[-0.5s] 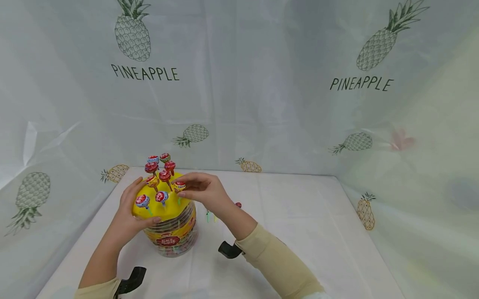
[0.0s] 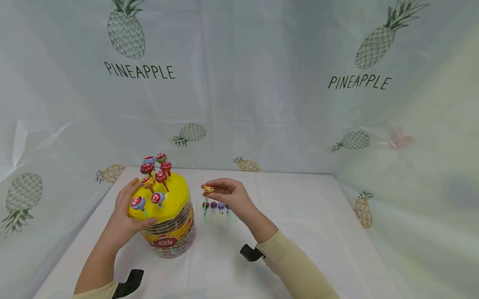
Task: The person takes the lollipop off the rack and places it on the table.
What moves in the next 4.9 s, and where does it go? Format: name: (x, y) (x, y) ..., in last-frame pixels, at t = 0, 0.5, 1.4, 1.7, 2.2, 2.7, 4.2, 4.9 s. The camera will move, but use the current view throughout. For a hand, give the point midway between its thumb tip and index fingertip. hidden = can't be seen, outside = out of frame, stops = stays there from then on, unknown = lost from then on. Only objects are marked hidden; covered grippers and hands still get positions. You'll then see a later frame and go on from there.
orange lollipop with green stick: (208, 190) (228, 198) (245, 204) (245, 205) (243, 205) (243, 205) hidden (243, 205)
right hand: (206, 192) (228, 200) (247, 205) (246, 207) (244, 207) (243, 207) (198, 186) (164, 181)

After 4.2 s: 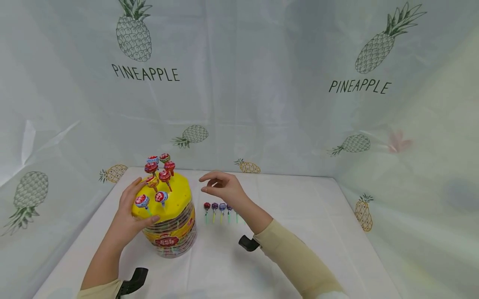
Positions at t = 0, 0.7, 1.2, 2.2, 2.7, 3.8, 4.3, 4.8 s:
red lollipop with red stick: (165, 176) (165, 176) (166, 176) (221, 178) (239, 191) (252, 199) (253, 201) (252, 204)
right hand: (200, 186) (168, 180) (164, 178) (220, 180) (240, 193) (254, 199) (254, 202) (253, 207)

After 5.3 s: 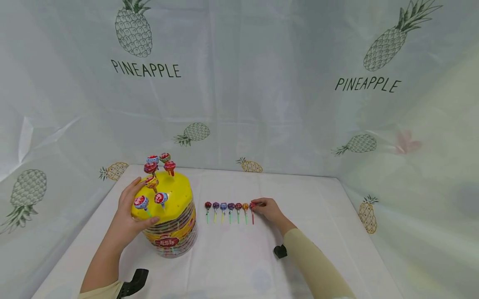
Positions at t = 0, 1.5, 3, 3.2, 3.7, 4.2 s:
red lollipop with yellow stick: (170, 166) (170, 166) (170, 166) (170, 167) (171, 167) (195, 168)
right hand: (253, 208) (254, 199) (175, 173) (171, 173) (169, 168) (193, 169)

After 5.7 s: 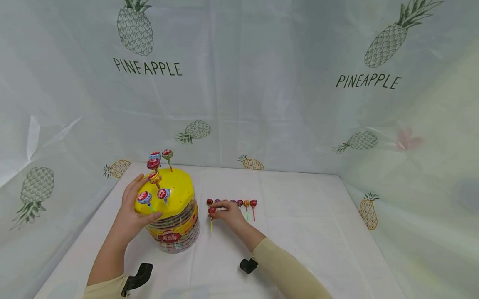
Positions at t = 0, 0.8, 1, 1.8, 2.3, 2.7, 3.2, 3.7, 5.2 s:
red lollipop with yellow stick: (212, 212) (210, 221) stops
green lollipop with red stick: (167, 154) (167, 154) (167, 154) (167, 154) (167, 154) (167, 154) (166, 156) (166, 158) (205, 176)
right hand: (210, 213) (208, 225) (207, 225) (206, 225) (203, 197) (190, 173) (168, 161) (162, 160) (202, 177)

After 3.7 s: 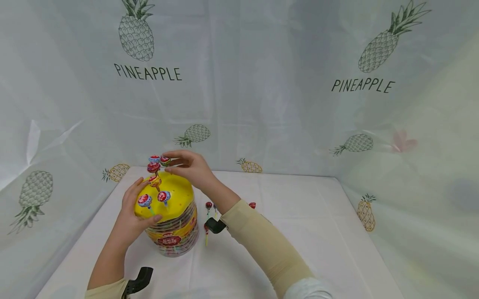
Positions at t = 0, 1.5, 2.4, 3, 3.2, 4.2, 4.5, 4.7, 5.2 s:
green lollipop with red stick: (165, 160) (205, 178) (211, 204) (215, 215) (216, 218) (215, 224) stops
right hand: (162, 163) (202, 180) (208, 204) (214, 218) (215, 221) (215, 228) stops

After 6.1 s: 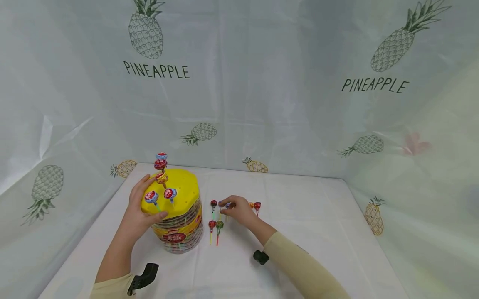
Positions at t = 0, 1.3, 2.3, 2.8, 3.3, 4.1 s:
yellow lollipop with green stick: (161, 178) (161, 178) (161, 173) (191, 167) (209, 180) (222, 203)
right hand: (219, 211) (177, 179) (160, 175) (189, 168) (208, 180) (220, 205)

